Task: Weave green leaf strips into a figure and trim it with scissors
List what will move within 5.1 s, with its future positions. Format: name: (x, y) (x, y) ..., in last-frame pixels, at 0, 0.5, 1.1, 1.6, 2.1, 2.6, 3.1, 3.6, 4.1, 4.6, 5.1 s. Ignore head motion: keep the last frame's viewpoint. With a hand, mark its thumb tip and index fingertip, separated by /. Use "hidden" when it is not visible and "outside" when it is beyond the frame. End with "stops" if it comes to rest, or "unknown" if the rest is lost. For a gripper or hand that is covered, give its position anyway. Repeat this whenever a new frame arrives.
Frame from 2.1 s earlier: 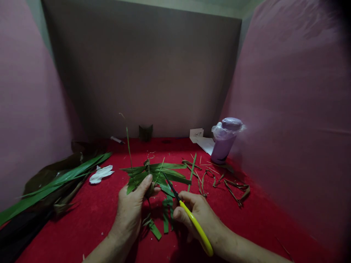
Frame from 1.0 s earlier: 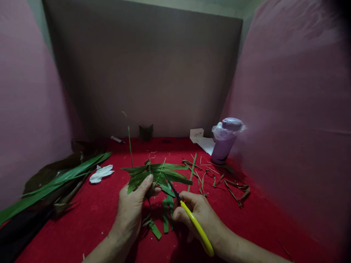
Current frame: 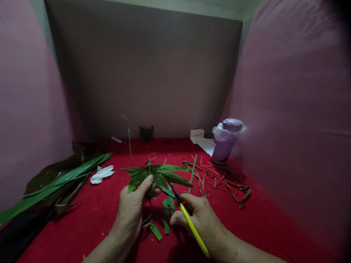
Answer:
woven green leaf figure: (154, 175) (153, 174) (154, 174) (154, 174) (152, 173) (165, 183) (176, 203) (182, 215) (185, 189) (177, 195) (146, 175)
yellow-handled scissors: (186, 215) (185, 216) (185, 217) (185, 217) (188, 211) (212, 170) (202, 183) (198, 194) (206, 180) (200, 189) (197, 197)
left hand: (152, 177)/(152, 180) (153, 176)/(152, 179) (153, 177)/(152, 180) (153, 176)/(153, 180) (151, 176)/(150, 179) (161, 183)/(163, 191) (172, 202)/(173, 201) (183, 215)/(185, 221) (154, 175)/(156, 182) (169, 188)/(176, 186) (137, 168)/(139, 164)
right hand: (172, 215)/(178, 217) (169, 218)/(176, 208) (174, 213)/(177, 206) (176, 213)/(177, 208) (177, 209)/(182, 206) (201, 166)/(200, 162) (188, 182)/(188, 180) (184, 211)/(182, 190) (190, 181)/(193, 172) (185, 187)/(185, 182) (182, 190)/(182, 200)

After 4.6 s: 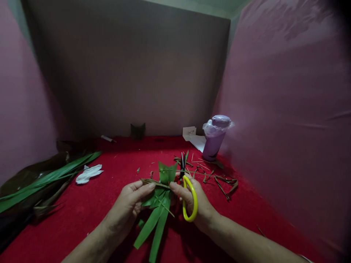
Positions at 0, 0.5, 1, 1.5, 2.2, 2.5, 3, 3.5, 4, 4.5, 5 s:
woven green leaf figure: (164, 191) (133, 172) (130, 174) (133, 179) (129, 170) stops
yellow-handled scissors: (187, 184) (184, 191) (176, 219) (173, 230) (160, 235) (162, 234) (161, 232) stops
left hand: (156, 184)/(163, 182) (123, 165)/(125, 161) (122, 166)/(127, 163) (125, 168)/(131, 167) (118, 165)/(123, 165) (119, 166)/(125, 167) (119, 167)/(123, 167) stops
right hand: (172, 182)/(173, 177) (169, 185)/(171, 196) (164, 243)/(163, 230) (157, 251)/(160, 246) (144, 247)/(147, 244) (143, 246)/(148, 245) (143, 246)/(151, 244) (140, 247)/(150, 243) (138, 248)/(149, 241) (143, 247)/(153, 242) (142, 247)/(149, 244)

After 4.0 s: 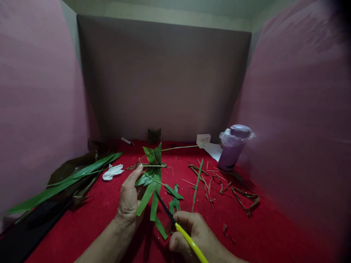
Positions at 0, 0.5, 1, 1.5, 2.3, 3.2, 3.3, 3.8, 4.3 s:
right hand: (165, 244)/(170, 241) (169, 244)/(174, 243) (168, 244)/(170, 244) (162, 247)/(177, 244) (164, 245)/(177, 244) (172, 241)/(173, 242) (171, 243)/(171, 242) (167, 240)/(175, 242) (174, 244)/(177, 245)

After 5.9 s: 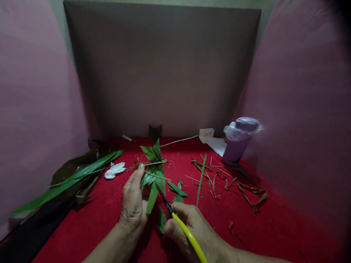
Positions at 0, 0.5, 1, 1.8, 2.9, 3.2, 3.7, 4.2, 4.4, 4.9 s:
yellow-handled scissors: (180, 223) (181, 222) (181, 222) (181, 223) (181, 223) (181, 224) (181, 227) (183, 232) (183, 234) (201, 209)
right hand: (165, 224)/(168, 230) (163, 224)/(169, 228) (161, 224)/(172, 227) (163, 226)/(173, 229) (166, 232)/(175, 230) (167, 232)/(172, 230) (170, 235)/(170, 234) (181, 246)/(169, 241) (182, 257)/(172, 238) (184, 206)/(185, 196)

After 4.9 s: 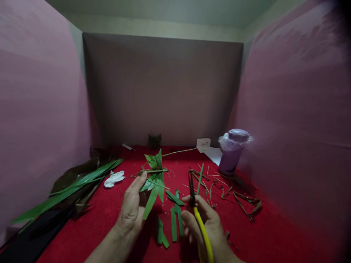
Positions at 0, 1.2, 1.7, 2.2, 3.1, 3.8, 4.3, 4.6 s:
woven green leaf figure: (156, 177) (175, 186) (179, 193) (181, 211) (154, 172) (164, 178) stops
yellow-handled scissors: (197, 216) (201, 195) (202, 189) (201, 197) (198, 213) stops
left hand: (149, 176)/(149, 174) (164, 181)/(167, 182) (160, 177)/(152, 168) (177, 208)/(176, 205) (149, 177)/(148, 175) (163, 184)/(162, 185) stops
right hand: (182, 212)/(183, 204) (185, 192)/(191, 183) (190, 195)/(191, 184) (195, 209)/(190, 195) (186, 209)/(187, 215) (189, 205)/(183, 208) stops

